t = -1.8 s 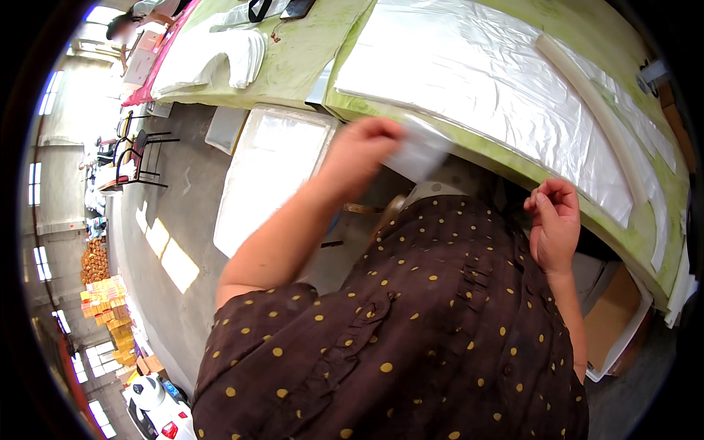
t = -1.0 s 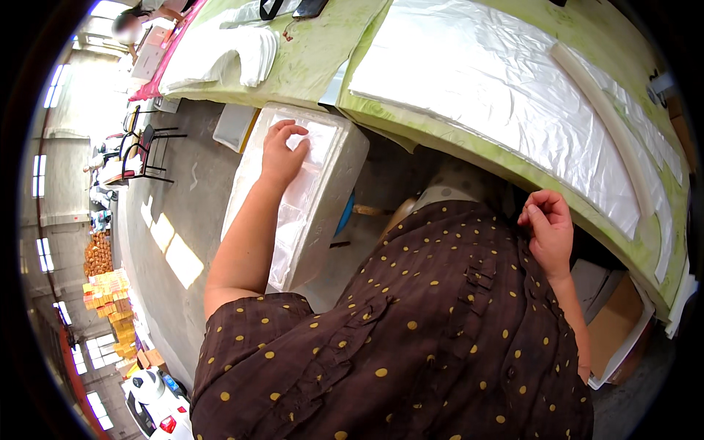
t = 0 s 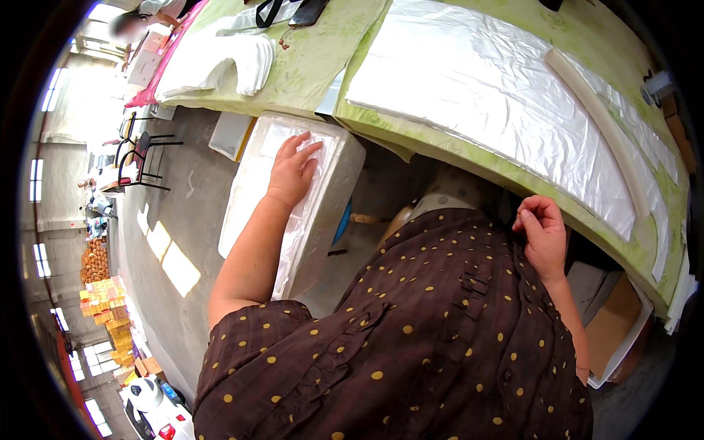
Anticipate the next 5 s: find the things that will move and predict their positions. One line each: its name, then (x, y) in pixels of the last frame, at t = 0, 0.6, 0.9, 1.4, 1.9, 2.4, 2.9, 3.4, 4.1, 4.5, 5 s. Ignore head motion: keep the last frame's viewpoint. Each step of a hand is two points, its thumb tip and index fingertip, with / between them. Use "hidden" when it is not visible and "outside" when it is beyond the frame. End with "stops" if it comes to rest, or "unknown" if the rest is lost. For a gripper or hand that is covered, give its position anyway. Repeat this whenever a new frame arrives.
long white tube: (607, 125) (607, 125) (607, 125) (607, 125) (612, 137) (580, 163) (570, 156) stops
thin clear plastic apron: (506, 93) (506, 93) (506, 93) (506, 93) (506, 93) (506, 93) (565, 131) (563, 131) (574, 133) (583, 135) (592, 139)
left hand: (311, 161)/(319, 145) (321, 164)/(326, 148) (306, 160)/(297, 144) (307, 168)/(296, 145) (436, 136)/(439, 107) (573, 199)/(588, 169) (604, 207)/(607, 192) (607, 199)/(603, 187) (608, 181)/(601, 174) (620, 192)/(613, 178) (657, 169)/(652, 163)
right hand: (523, 211)/(524, 201) (522, 212)/(523, 201) (523, 210)/(524, 201) (545, 215)/(549, 206) (628, 212)/(639, 188) (559, 235)/(581, 205) (571, 246)/(570, 229) (596, 238)/(600, 225) (604, 237)/(609, 229) (642, 197)/(663, 187) (640, 200)/(658, 184)

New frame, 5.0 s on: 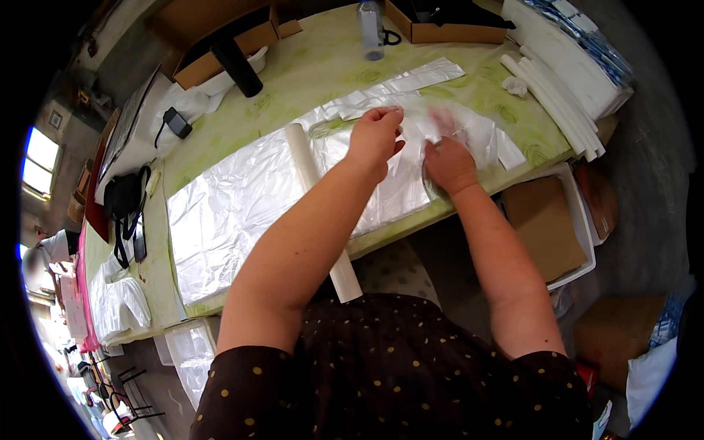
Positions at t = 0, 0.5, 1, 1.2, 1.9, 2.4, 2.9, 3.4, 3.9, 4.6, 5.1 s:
long white tube: (319, 209) (319, 209) (319, 209) (319, 209) (288, 221) (291, 223) (274, 225) (267, 232) (248, 239) (248, 239) (225, 251)
thin clear plastic apron: (313, 185) (285, 197) (249, 214) (249, 214) (244, 216) (222, 224) (216, 229) (223, 226) (222, 225) (220, 226) (211, 228)
left hand: (404, 111)/(399, 113) (216, 213)/(209, 205) (308, 218)/(301, 194) (310, 222)/(302, 198) (303, 221)/(295, 199) (301, 228)/(297, 201) (250, 257)/(247, 243) (257, 233)/(256, 226) (222, 230)/(217, 221) (232, 225)/(229, 212) (228, 261)/(221, 248)
right hand: (436, 143)/(434, 111) (467, 124)/(479, 107) (413, 203)/(409, 184) (349, 246)/(336, 230) (352, 184)/(349, 158) (263, 229)/(248, 202) (284, 285)/(269, 276) (284, 302)/(274, 299) (248, 317)/(244, 313) (243, 319)/(240, 316) (282, 323)/(269, 325)

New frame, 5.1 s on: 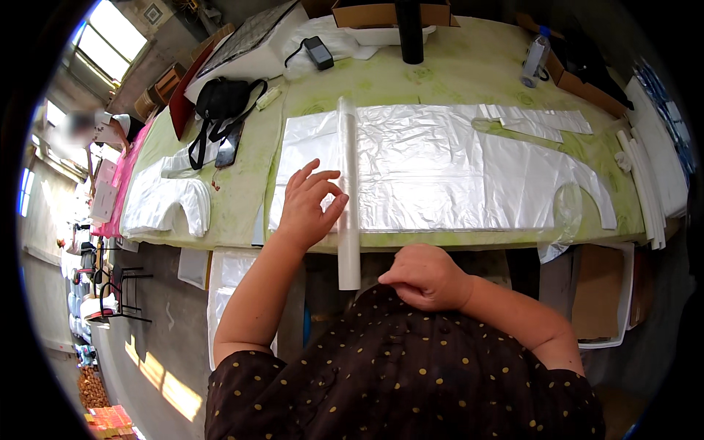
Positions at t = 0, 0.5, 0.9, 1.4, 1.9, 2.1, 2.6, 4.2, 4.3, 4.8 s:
long white tube: (349, 194) (292, 190) (263, 192) (388, 219) (379, 215) (390, 171) (436, 196) (508, 231) (498, 221) (479, 152)
thin clear plastic apron: (343, 165) (293, 166) (265, 163) (382, 179) (372, 175) (376, 131) (418, 167) (429, 193) (432, 199) (431, 209)
left hand: (349, 205)/(346, 189) (309, 204)/(287, 171) (277, 205)/(262, 184) (385, 226)/(398, 226) (401, 237)/(393, 217) (427, 236)/(413, 207) (410, 144)/(366, 106) (434, 270)/(453, 211) (430, 270)/(452, 215) (420, 250)/(450, 234)
right hand: (394, 287)/(385, 284) (415, 287)/(405, 283) (423, 284)/(415, 278) (418, 274)/(411, 256) (406, 233)/(400, 241) (421, 226)/(402, 229) (469, 260)/(465, 251) (543, 315)/(545, 280) (541, 304)/(543, 270) (523, 186)/(521, 161)

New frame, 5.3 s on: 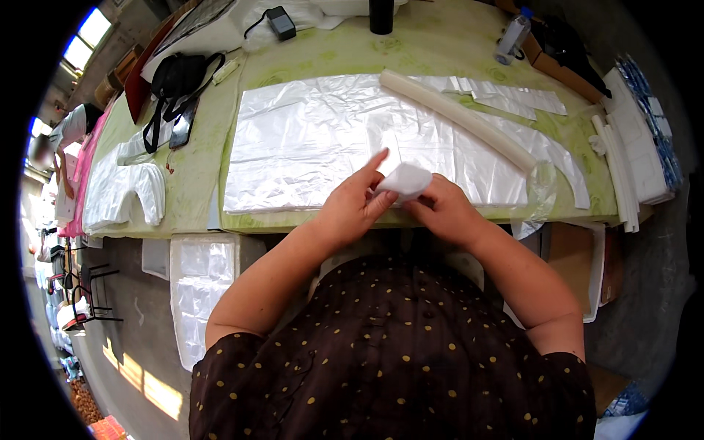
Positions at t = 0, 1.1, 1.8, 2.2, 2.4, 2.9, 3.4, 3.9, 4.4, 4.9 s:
long white tube: (462, 118) (462, 118) (462, 118) (462, 118) (462, 118) (462, 118) (462, 118) (462, 118) (462, 118) (449, 109)
thin clear plastic apron: (398, 176) (385, 185) (372, 183) (370, 178) (371, 180) (370, 191) (384, 245) (226, 242) (197, 256) hidden
left hand: (388, 199)/(385, 158) (386, 224)/(384, 177) (361, 198)/(347, 158) (366, 192)/(357, 151) (384, 203)/(378, 164) (361, 238)/(367, 233) (364, 231)/(366, 223) (214, 246)/(216, 237) (203, 259)/(198, 249) (196, 221)/(195, 212)
right hand: (409, 206)/(406, 190) (401, 210)/(404, 194) (393, 192)/(396, 188) (389, 180)/(397, 182) (390, 178)/(392, 169) (388, 199)/(381, 175) (399, 224)/(398, 213) (385, 235)/(382, 225) (385, 239)/(380, 230) (497, 154)/(494, 132)

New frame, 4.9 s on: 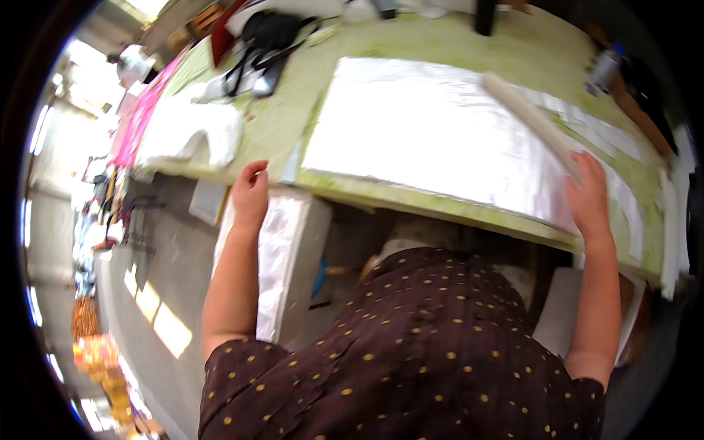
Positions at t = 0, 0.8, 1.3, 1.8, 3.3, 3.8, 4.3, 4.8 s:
long white tube: (539, 123) (512, 183) (521, 181) (521, 181) (497, 177) (474, 169) (480, 168) (475, 163)
thin clear plastic apron: (468, 132) (468, 132) (502, 159) (462, 141) (448, 131) (444, 129) (450, 129) (439, 127)
left hand: (266, 173)/(267, 164) (522, 203)/(531, 178) (584, 267)/(591, 211) (351, 105)/(353, 111) (519, 174)/(515, 163) (480, 186)/(490, 154) stops
right hand: (573, 179)/(575, 156) (576, 239)/(597, 224) (602, 230)/(601, 227) (576, 230)/(575, 221) (521, 225)/(526, 213) (504, 147)/(511, 124) (599, 134)/(617, 144) (541, 163)/(552, 134)

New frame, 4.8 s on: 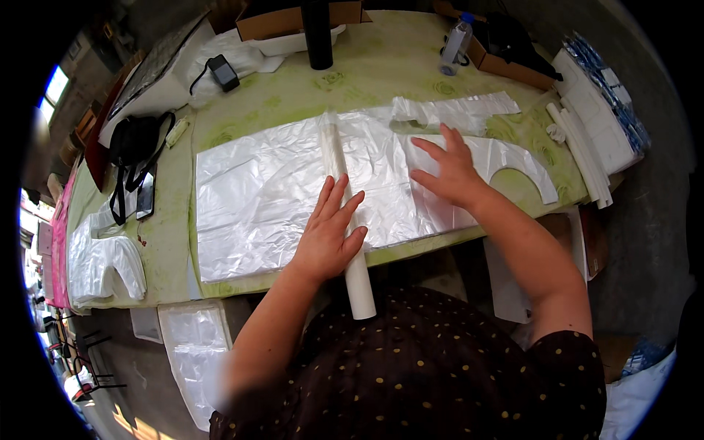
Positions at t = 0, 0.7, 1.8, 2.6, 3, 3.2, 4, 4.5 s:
long white tube: (345, 216) (340, 226) (316, 229) (262, 232) (211, 242) (188, 244) (332, 223) (379, 223)
thin clear plastic apron: (303, 192) (286, 200) (298, 201) (258, 199) (209, 203) (186, 212) (310, 173) (357, 185)
left hand: (361, 231)/(360, 197) (247, 189)/(252, 182) (310, 212)/(312, 201) (272, 246)/(262, 215) (247, 228)/(208, 204) (201, 232)/(174, 219) (350, 219)/(300, 187) (373, 206)/(355, 170)
right hand: (418, 173)/(420, 139) (334, 267)/(316, 248) (332, 292)/(321, 283) (338, 310)/(331, 309) (349, 311)/(344, 308) (360, 305)/(354, 302) (362, 304)/(361, 235) (409, 297)/(401, 241)

